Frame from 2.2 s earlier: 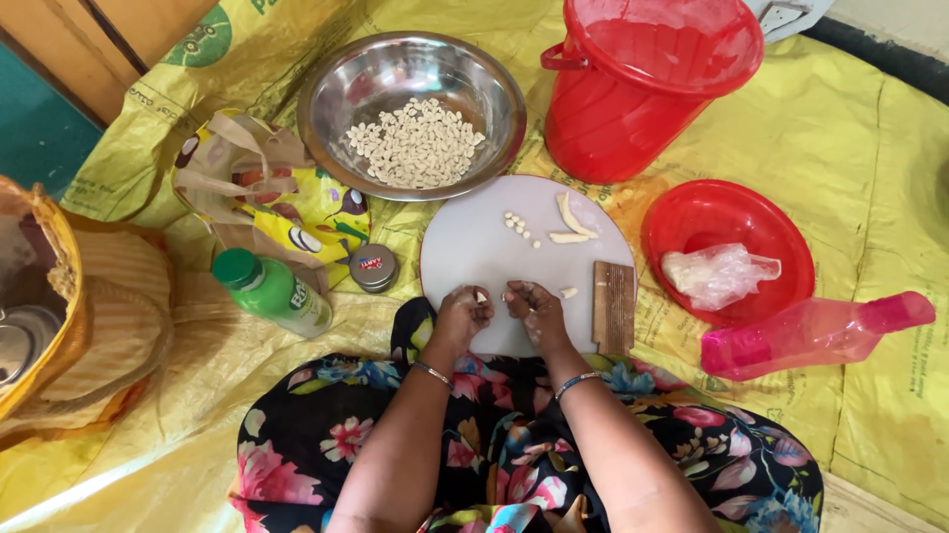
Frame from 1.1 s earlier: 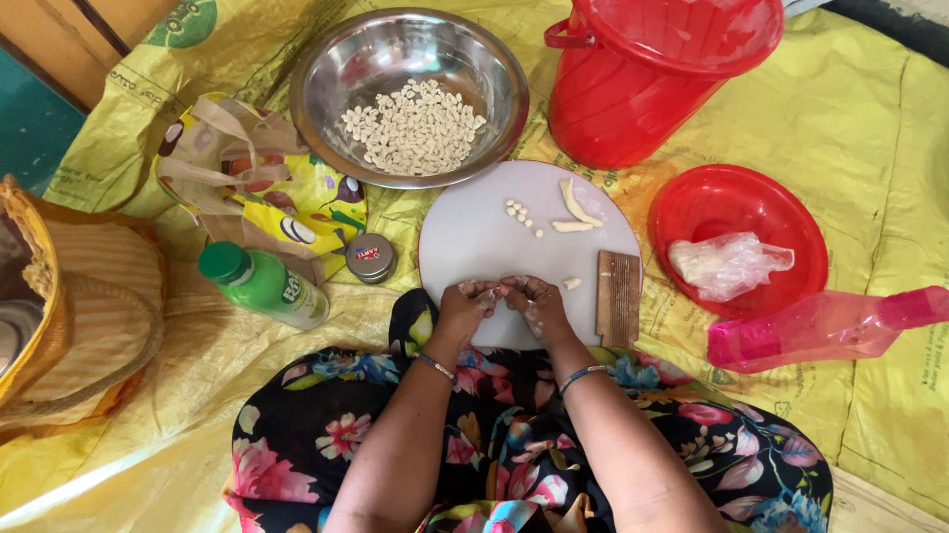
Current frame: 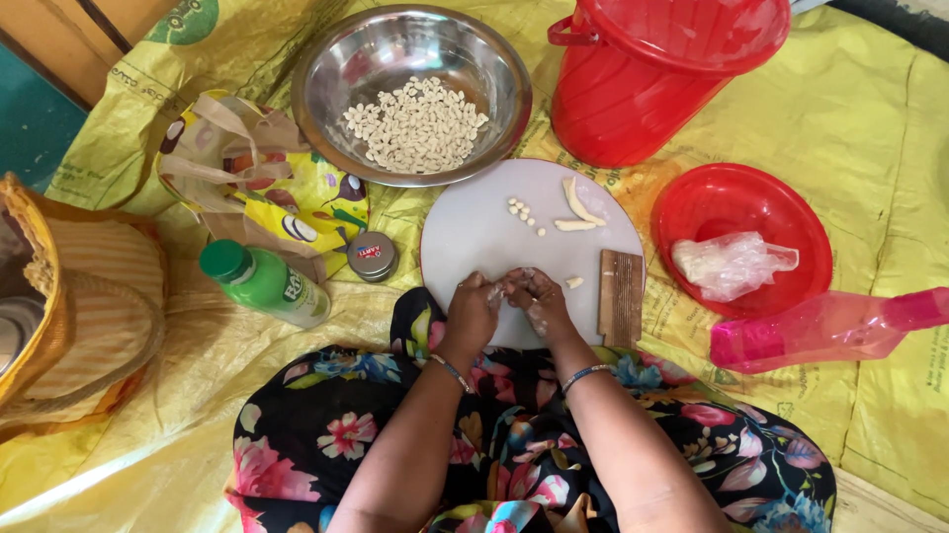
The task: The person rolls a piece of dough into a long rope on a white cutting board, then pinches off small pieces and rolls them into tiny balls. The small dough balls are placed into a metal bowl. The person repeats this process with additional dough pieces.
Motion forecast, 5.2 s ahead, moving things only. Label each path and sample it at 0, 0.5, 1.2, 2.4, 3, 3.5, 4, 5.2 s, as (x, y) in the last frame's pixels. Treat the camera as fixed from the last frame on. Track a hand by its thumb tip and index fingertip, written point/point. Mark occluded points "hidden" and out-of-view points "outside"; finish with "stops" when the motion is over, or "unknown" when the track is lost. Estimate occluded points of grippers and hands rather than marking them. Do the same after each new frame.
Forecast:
left hand: (500, 294)/(509, 281) (494, 291)/(497, 284) (498, 279)/(498, 284) (497, 278)/(501, 286) (480, 281)/(488, 271) (487, 277)/(491, 276) (493, 283)/(491, 280) (491, 277)/(500, 275)
right hand: (508, 289)/(508, 277) (508, 292)/(505, 281) (504, 282)/(503, 275) (497, 291)/(498, 274) (500, 302)/(500, 296) (559, 287)/(565, 271) (498, 290)/(498, 283) (523, 279)/(527, 272)

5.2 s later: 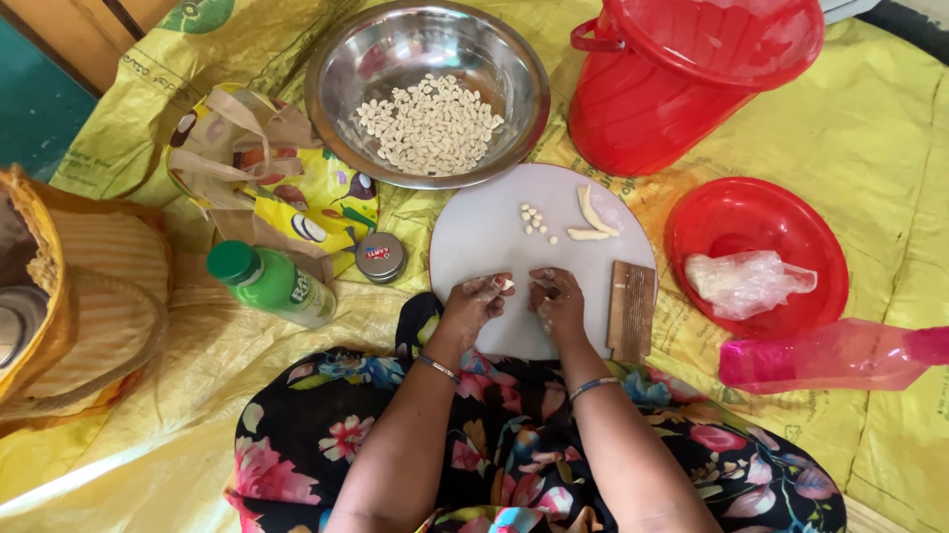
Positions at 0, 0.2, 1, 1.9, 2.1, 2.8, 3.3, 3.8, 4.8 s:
small dough piece: hidden hidden hidden (535, 283) (536, 280) (532, 280) (532, 281) (536, 285) (517, 294)
right hand: (533, 284)/(537, 277) (534, 277)/(535, 273) (512, 295)/(508, 292) (539, 290)/(535, 277) (542, 292)/(535, 274) (545, 275)/(533, 273) (538, 282)/(534, 270) (541, 276)/(532, 277) (524, 288)/(519, 285)

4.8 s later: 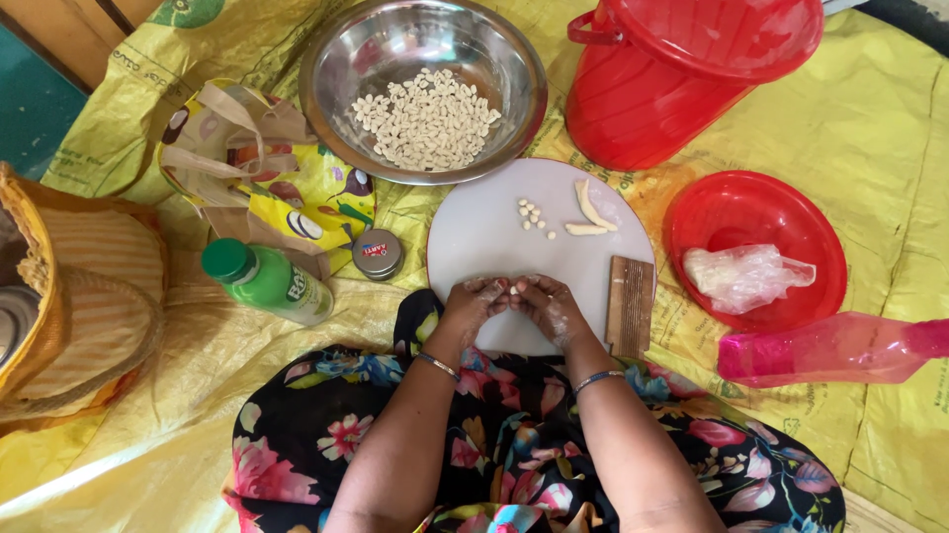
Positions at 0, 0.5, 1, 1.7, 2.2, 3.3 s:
small dough ball: hidden hidden hidden (491, 304) hidden (529, 237)
small dough piece: (515, 290) (511, 286) (513, 284) (507, 284) hidden (540, 249)
left hand: (501, 283)/(506, 283) (506, 291)/(508, 287) (508, 288)/(513, 290) (502, 284)/(510, 285) (506, 288)/(507, 292) (482, 270)/(497, 273)
right hand: (521, 284)/(516, 281) (518, 287)/(515, 280) (517, 286)/(520, 277) (501, 292)/(500, 277) (500, 297)/(502, 277) (549, 271)/(556, 248)

